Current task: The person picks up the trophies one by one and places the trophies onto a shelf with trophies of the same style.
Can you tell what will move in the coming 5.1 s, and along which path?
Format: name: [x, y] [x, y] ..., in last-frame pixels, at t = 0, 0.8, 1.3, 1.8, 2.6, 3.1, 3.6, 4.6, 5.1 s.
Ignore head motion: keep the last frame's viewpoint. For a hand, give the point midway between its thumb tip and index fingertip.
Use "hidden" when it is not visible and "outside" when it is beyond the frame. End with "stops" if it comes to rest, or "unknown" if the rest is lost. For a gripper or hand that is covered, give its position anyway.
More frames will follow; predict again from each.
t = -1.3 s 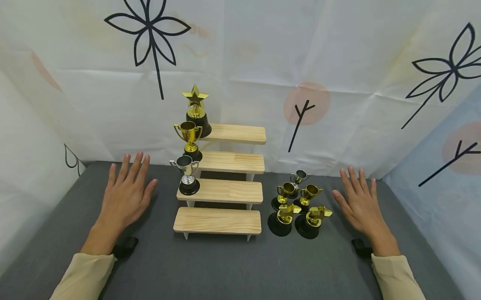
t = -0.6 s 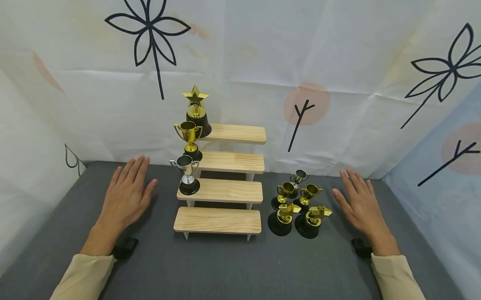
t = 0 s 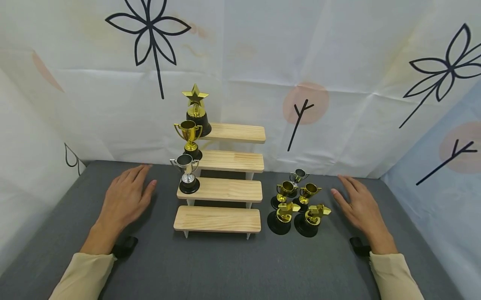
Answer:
left hand: [150, 175] [150, 186] [153, 195] [160, 198] [175, 207] [178, 214] [178, 218] stops
right hand: [336, 184] [335, 192] [332, 197] stops

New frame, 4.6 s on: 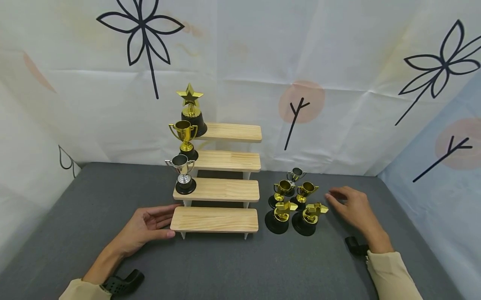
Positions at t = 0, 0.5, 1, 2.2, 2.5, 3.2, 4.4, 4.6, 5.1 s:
right hand: [328, 196] [330, 195] [333, 197] [326, 208] [323, 215] [316, 217] [309, 218] stops

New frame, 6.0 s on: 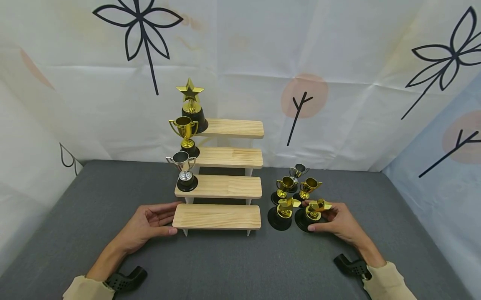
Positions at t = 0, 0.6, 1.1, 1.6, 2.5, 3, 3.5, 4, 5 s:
gold star trophy with black base: [312, 215] [313, 215] [313, 214] [316, 212] [329, 201] [332, 193] [331, 182] [326, 167] [307, 145]
right hand: [308, 216] [308, 216] [308, 216] [311, 215] [322, 204] [324, 196] [323, 185] [317, 170] [299, 149]

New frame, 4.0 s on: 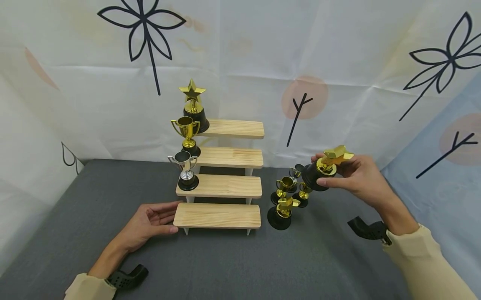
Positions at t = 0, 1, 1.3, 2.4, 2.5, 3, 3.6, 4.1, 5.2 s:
gold star trophy with black base: [325, 167] [307, 146] [302, 142] [273, 124] [270, 122] [260, 117] [249, 114] [242, 113] [234, 112]
right hand: [316, 170] [299, 150] [293, 146] [265, 129] [263, 127] [253, 125] [241, 123] [234, 121] [227, 120]

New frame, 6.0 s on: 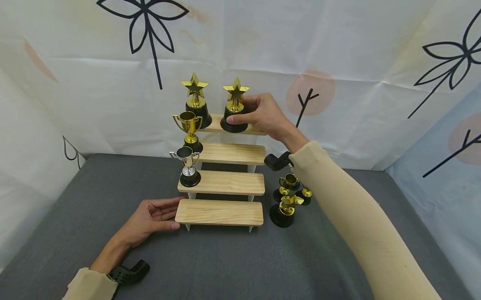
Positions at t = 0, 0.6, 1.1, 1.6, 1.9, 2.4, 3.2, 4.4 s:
right hand: [227, 115] [224, 114] [221, 113] [220, 113] [219, 113] [219, 113] [219, 112] [236, 106]

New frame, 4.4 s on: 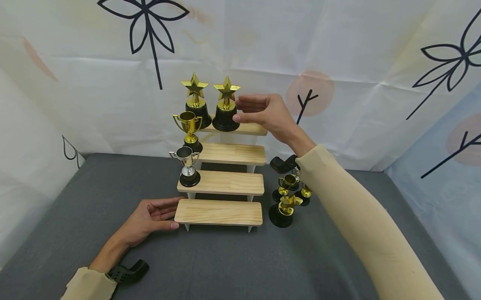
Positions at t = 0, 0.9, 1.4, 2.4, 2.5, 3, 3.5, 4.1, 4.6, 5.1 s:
right hand: [236, 107] [259, 113] [270, 117] [281, 136] [282, 137] [286, 144] [289, 150] [292, 160] [296, 167] [297, 174]

